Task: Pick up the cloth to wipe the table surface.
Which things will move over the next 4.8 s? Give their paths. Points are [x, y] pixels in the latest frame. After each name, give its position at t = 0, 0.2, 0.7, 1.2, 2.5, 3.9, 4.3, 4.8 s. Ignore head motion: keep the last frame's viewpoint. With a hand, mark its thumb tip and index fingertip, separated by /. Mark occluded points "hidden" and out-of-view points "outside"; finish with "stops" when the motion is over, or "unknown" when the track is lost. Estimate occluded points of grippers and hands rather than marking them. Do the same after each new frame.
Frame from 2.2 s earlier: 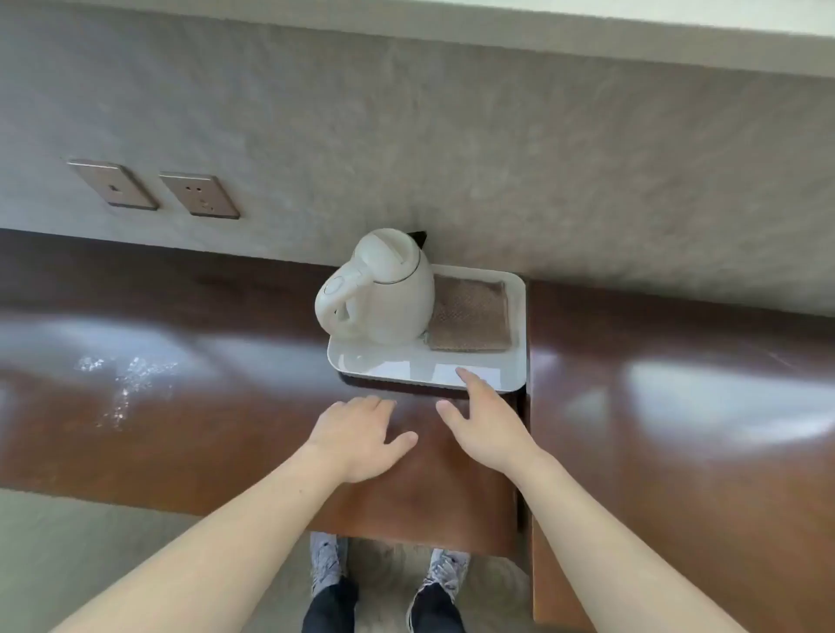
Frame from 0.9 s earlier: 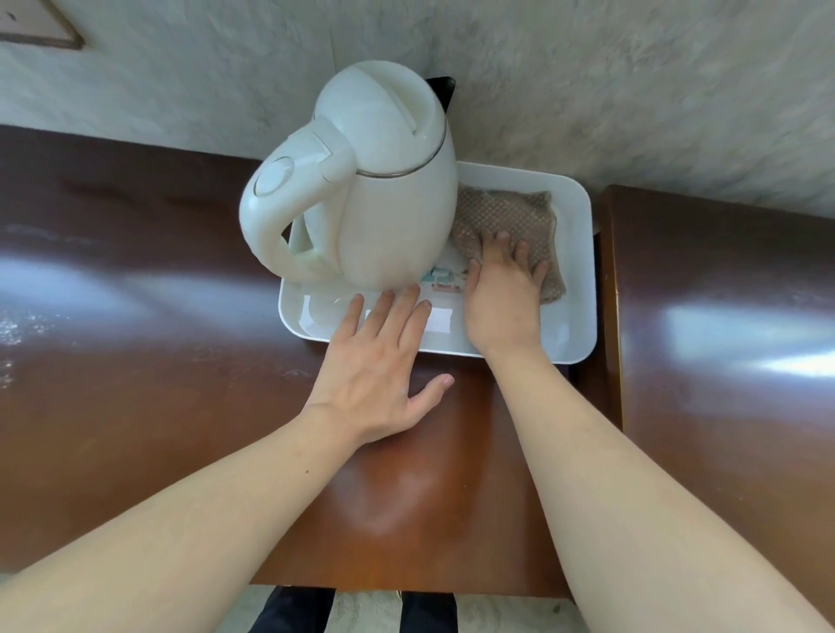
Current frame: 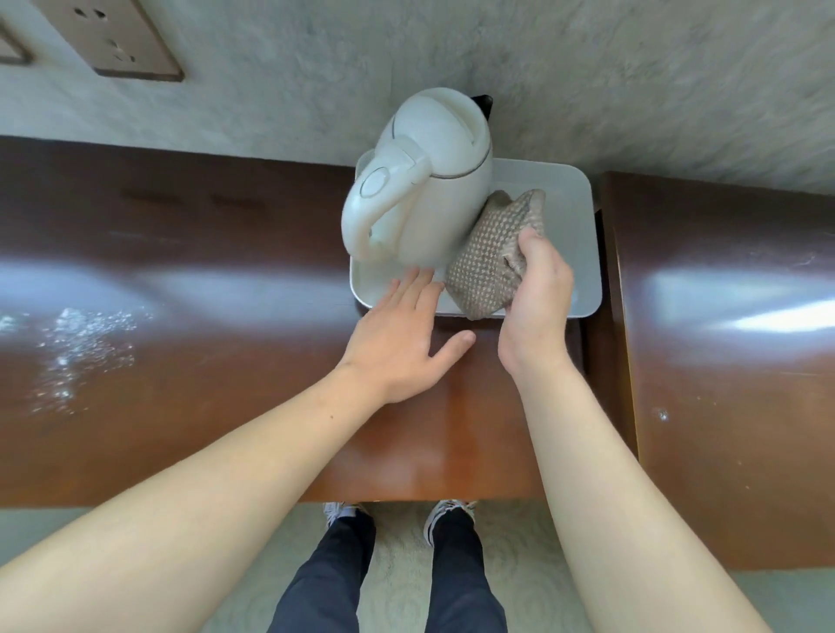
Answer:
brown woven cleaning cloth: [493, 255] [460, 277] [297, 382] [255, 452] [179, 166] [75, 321] [66, 269] [36, 217]
left hand: [467, 331]/[436, 278] [415, 332]/[402, 287] [310, 425]/[284, 316] [66, 568]/[67, 455] outside outside outside outside
right hand: [519, 233]/[499, 237] [496, 262]/[472, 252] [333, 309]/[280, 317] [296, 388]/[252, 386] [143, 166]/[184, 160] [36, 328]/[88, 287] [7, 275]/[78, 238] outside/[21, 192]

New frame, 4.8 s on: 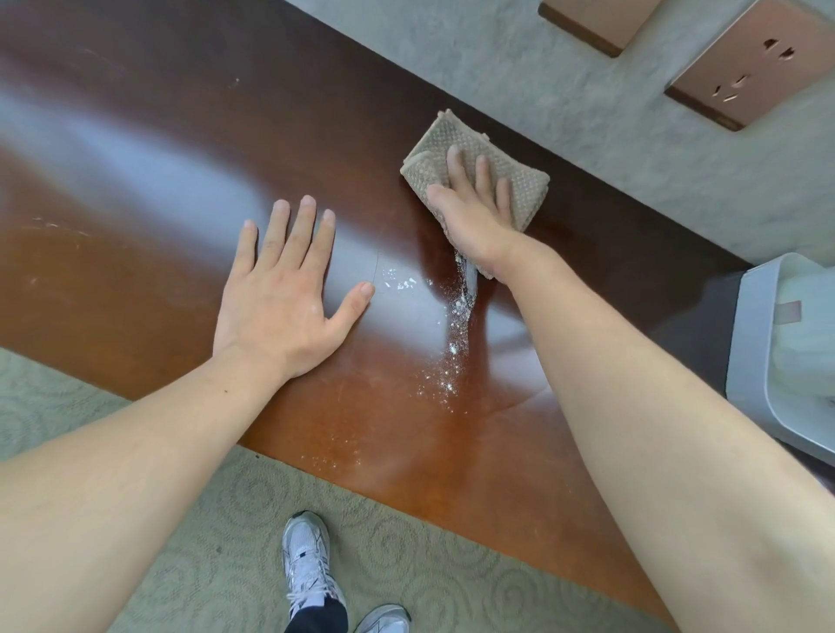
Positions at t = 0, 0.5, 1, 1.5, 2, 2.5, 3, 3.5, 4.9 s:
brown woven cleaning cloth: [475, 185] [464, 323] [454, 250] [442, 153] [467, 291] [467, 331] [404, 130] [366, 128] [442, 432]
right hand: [432, 187]/[451, 151] [444, 356]/[430, 298] [412, 274]/[429, 217] [395, 166]/[400, 127] [429, 314]/[461, 256] [420, 338]/[458, 287] [369, 155]/[380, 98] [331, 157]/[324, 95] [378, 455]/[413, 391]

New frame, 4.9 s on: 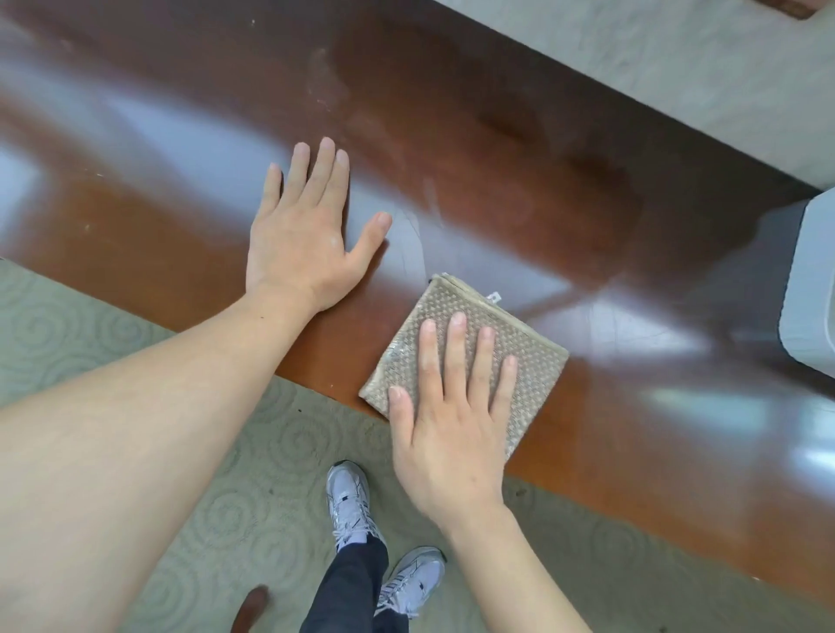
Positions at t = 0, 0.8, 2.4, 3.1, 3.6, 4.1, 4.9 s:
brown woven cleaning cloth: [465, 365] [522, 207] [90, 117] [62, 142] [184, 36] [259, 230] outside
left hand: [380, 209]/[336, 150] [367, 200]/[333, 149] [253, 219]/[269, 177] unknown
right hand: [403, 386]/[436, 327] [465, 214]/[528, 165] [47, 169]/[15, 103] [31, 196]/outside [153, 86]/[139, 22] [224, 287]/[221, 217] [31, 0]/outside

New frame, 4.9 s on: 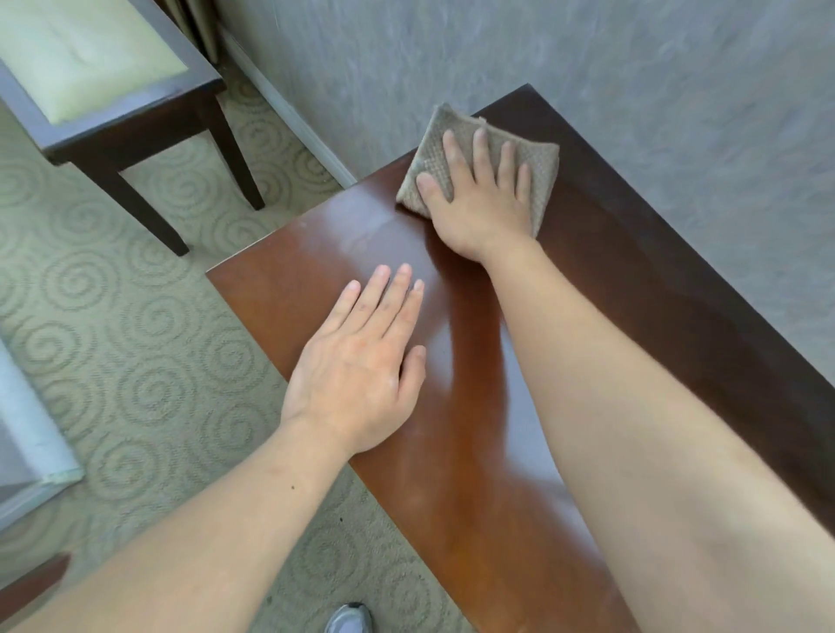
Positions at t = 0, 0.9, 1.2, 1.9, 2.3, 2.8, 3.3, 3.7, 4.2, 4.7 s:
brown woven cleaning cloth: [480, 172] [560, 193] [628, 269] [584, 606] [771, 524] outside outside outside outside [796, 443]
left hand: [418, 342]/[413, 279] [421, 343]/[417, 293] [426, 346]/[417, 290] [459, 396]/[446, 344] [672, 558]/[652, 460] [679, 587]/[658, 470] [672, 577]/[644, 468] [670, 569]/[645, 466] stops
right hand: [426, 177]/[451, 137] [513, 188]/[553, 154] [580, 259]/[626, 226] [523, 617]/[569, 544] [722, 512]/[760, 467] outside outside/[811, 602] [790, 502]/[825, 466] outside [751, 429]/[783, 396]

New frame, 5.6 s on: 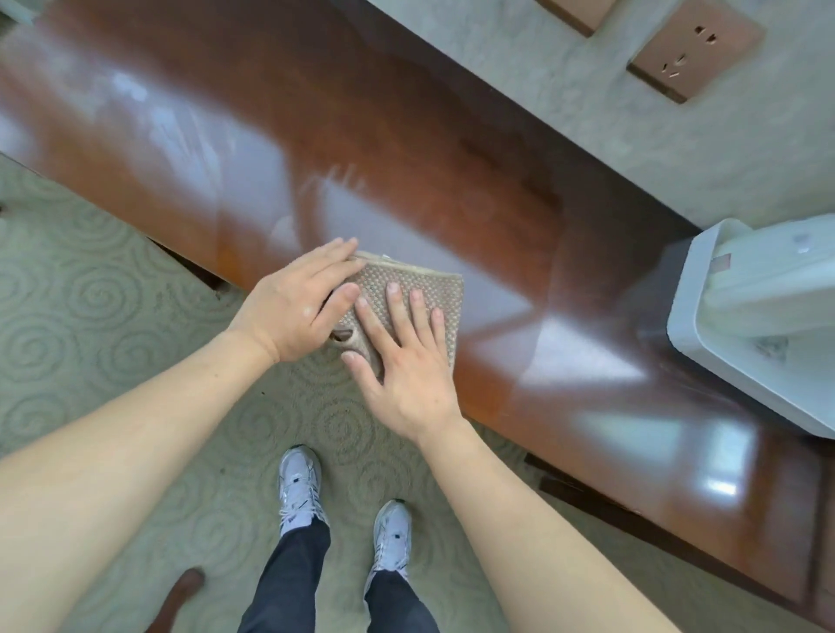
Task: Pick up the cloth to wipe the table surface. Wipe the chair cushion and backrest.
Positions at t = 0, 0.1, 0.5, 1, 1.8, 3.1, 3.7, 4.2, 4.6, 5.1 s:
brown woven cleaning cloth: [398, 309] [403, 306] [388, 319] outside outside outside outside outside outside outside
left hand: [357, 282]/[354, 263] [356, 316]/[355, 291] [360, 404]/[346, 341] outside unknown
right hand: [352, 349]/[365, 298] [359, 354]/[361, 310] [371, 366]/[349, 336] outside unknown

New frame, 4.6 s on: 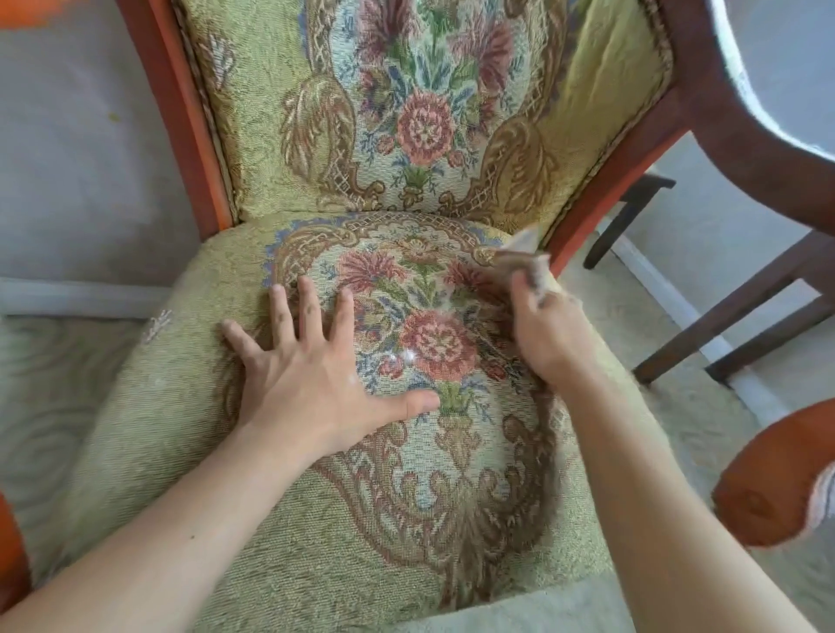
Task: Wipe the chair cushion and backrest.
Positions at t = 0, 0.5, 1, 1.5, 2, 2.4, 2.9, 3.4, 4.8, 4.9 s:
brown woven cleaning cloth: [517, 268] [452, 301] [437, 357] [577, 347] [484, 292] [440, 306] [436, 379] [663, 295] [393, 232] [395, 245]
left hand: [434, 391]/[342, 276] [438, 393]/[343, 277] [433, 431]/[353, 286] [430, 420]/[354, 286] [430, 413]/[353, 285] [432, 417]/[354, 288] [433, 428]/[354, 286] [428, 414]/[354, 284] [421, 316]/[336, 237] [422, 323]/[322, 235]
right hand: [518, 260]/[494, 282] [415, 323]/[395, 294] [437, 397]/[409, 351] [635, 307]/[581, 316] [415, 280]/[418, 255] [379, 331]/[373, 283] [429, 393]/[401, 428] [758, 243]/[711, 246] [375, 221]/[377, 246] [387, 243]/[390, 272]

